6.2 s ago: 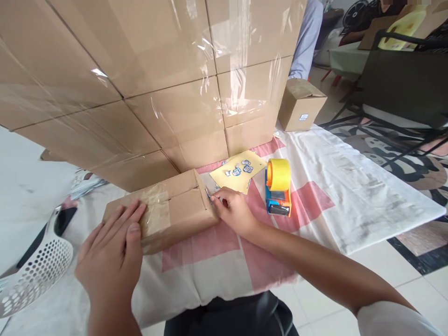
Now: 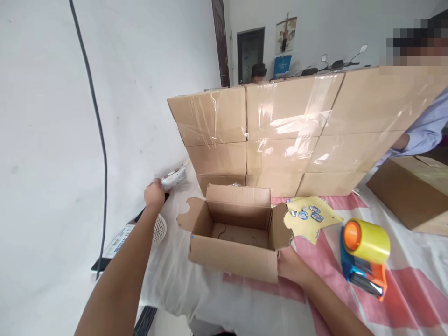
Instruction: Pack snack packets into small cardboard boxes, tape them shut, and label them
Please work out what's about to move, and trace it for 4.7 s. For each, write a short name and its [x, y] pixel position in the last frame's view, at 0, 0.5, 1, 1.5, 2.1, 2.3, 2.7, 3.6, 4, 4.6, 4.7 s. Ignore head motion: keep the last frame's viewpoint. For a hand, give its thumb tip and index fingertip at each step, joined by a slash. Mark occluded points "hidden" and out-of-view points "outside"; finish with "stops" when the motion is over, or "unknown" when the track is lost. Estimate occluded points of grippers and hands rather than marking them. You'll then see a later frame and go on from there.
small cardboard box with flaps: hidden [233, 239] [234, 233] [235, 236] [235, 241] [235, 242] [234, 245] [238, 242] [239, 241] [236, 227] [236, 227]
white snack packet: [173, 177] [213, 218] [255, 251] [242, 250] [233, 264] [233, 264] [233, 264] hidden hidden hidden hidden
left hand: [163, 182]/[162, 184] [168, 210]/[177, 205] [226, 218]/[225, 224] [213, 228]/[222, 232] [205, 269]/[182, 218] [214, 279]/[202, 229] [193, 260]/[183, 227] [244, 259]/[242, 241] [245, 259]/[241, 232] [245, 240]/[242, 219] [244, 238]/[241, 217]

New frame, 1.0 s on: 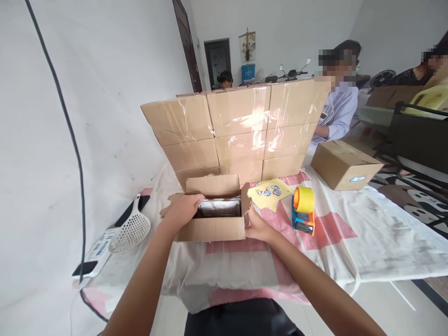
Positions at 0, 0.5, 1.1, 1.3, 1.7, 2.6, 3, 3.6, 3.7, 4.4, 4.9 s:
white snack packet: [219, 206] [212, 211] [205, 220] [205, 220] [205, 220] hidden hidden hidden hidden hidden hidden
orange and blue tape dispenser with yellow roll: [303, 210] [303, 210] [303, 210] [303, 210] [303, 210] [303, 210] [303, 210] [303, 209] [301, 208] [277, 203] [276, 205]
left hand: [202, 198]/[201, 202] [193, 208]/[201, 210] [188, 236]/[164, 204] [196, 246]/[182, 210] [177, 231]/[165, 209] [219, 225]/[216, 213] [219, 225]/[215, 205] [219, 212]/[215, 197] [218, 211]/[215, 197] [279, 220]/[276, 221] [276, 220]/[276, 224]
right hand: [233, 230]/[235, 196] [235, 231]/[243, 190] [247, 215]/[236, 200] [242, 212]/[236, 205] [243, 218]/[240, 190] [241, 209]/[235, 204] [244, 210]/[239, 197] [301, 190]/[297, 196] [297, 191]/[293, 197] [281, 191]/[272, 197] [283, 193]/[270, 197]

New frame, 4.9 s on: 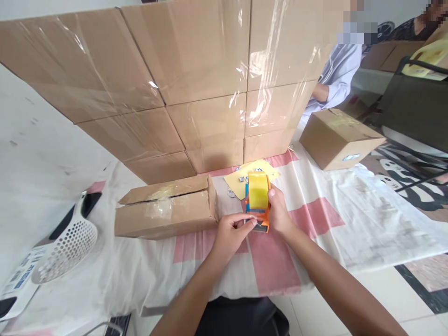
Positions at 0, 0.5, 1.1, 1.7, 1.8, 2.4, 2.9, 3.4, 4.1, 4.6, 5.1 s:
orange and blue tape dispenser with yellow roll: [258, 201] [254, 199] [257, 199] [259, 199] [261, 198] [265, 195] [265, 199] [267, 202] [262, 196] [261, 200] [263, 203]
strip of clear tape: hidden hidden hidden hidden hidden [262, 223] [263, 230] [266, 235] [256, 227] [253, 229] [257, 235]
left hand: [257, 220]/[257, 221] [253, 222]/[254, 222] [264, 226]/[258, 222] [259, 224]/[258, 217] [260, 224]/[260, 217] [258, 225]/[243, 223] [261, 229]/[247, 232] [263, 237]/[248, 242] [253, 237]/[236, 239] [251, 239]/[236, 240] [253, 235]/[237, 238]
right hand: [268, 188]/[251, 190] [264, 189]/[258, 200] [255, 188]/[254, 192] [259, 185]/[254, 188] [261, 182]/[257, 186] [266, 180]/[261, 182] [267, 176]/[263, 184] [271, 174]/[265, 183] [256, 184]/[256, 184] [261, 183]/[258, 184] [266, 182]/[260, 183]

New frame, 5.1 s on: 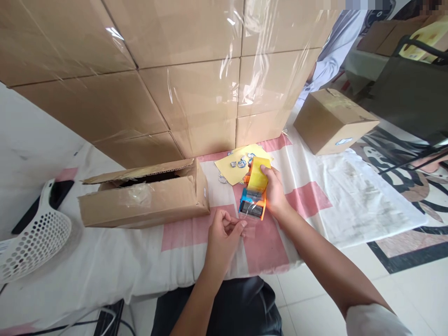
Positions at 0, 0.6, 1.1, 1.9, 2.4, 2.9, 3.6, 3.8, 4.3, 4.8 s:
orange and blue tape dispenser with yellow roll: [255, 188] [252, 195] [256, 189] [257, 194] [323, 162] [283, 167] [287, 163] stops
strip of clear tape: [249, 219] [251, 226] [249, 222] [251, 229] [241, 223] [216, 250] [195, 221] [145, 205] [147, 181] [152, 182]
left hand: [245, 220]/[228, 224] [244, 218]/[226, 223] [246, 217]/[226, 221] [245, 221]/[224, 227] [236, 211]/[215, 219] [211, 236]/[185, 244] [133, 239]/[124, 245] [119, 207]/[111, 180] [168, 206]/[154, 180] [166, 207]/[159, 182]
right hand: [260, 166]/[253, 167] [258, 168]/[249, 172] [264, 164]/[258, 167] [267, 166]/[256, 171] [352, 150]/[343, 145] [292, 158]/[293, 160] [218, 210]/[227, 228] [170, 189]/[191, 205] [163, 174]/[171, 180] [173, 177]/[177, 182]

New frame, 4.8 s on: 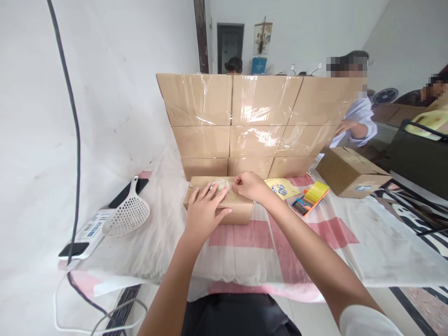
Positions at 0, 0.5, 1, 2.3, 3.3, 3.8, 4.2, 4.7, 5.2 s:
yellow sticker sheet: [281, 189] [281, 189] [281, 189] [272, 191] [270, 194] [273, 189] stops
small blue and white sticker: hidden hidden hidden [267, 188] [271, 194] [272, 198] [270, 195] stops
left hand: [228, 207]/[227, 188] [226, 208]/[229, 196] [227, 207]/[228, 196] [226, 206]/[226, 194] [257, 217]/[266, 215] [270, 203]/[272, 199] [270, 198]/[268, 195] [268, 199]/[267, 200] [263, 195]/[260, 194]
right hand: [235, 187]/[238, 191] [230, 180]/[242, 165] [269, 180]/[268, 181] [273, 191]/[274, 194] [275, 194]/[273, 196] [277, 196]/[275, 199] [277, 196]/[275, 198] [279, 191]/[277, 192] [277, 194]/[276, 195]

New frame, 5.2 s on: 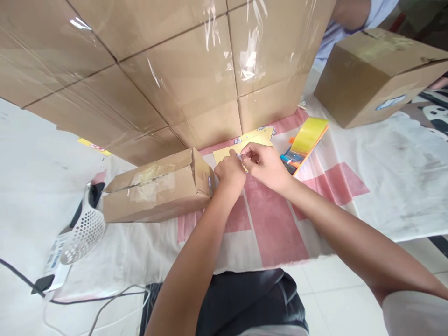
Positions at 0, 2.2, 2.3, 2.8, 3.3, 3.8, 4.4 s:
small blue and white sticker: [240, 157] [210, 188] [209, 185] stops
left hand: [237, 161]/[235, 160] [127, 218]/[122, 202] unknown
right hand: [246, 159]/[243, 162] [218, 207]/[209, 181] [217, 206]/[209, 179] [216, 207]/[206, 178] [218, 207]/[209, 178] [219, 209]/[207, 189] [215, 199]/[207, 190]

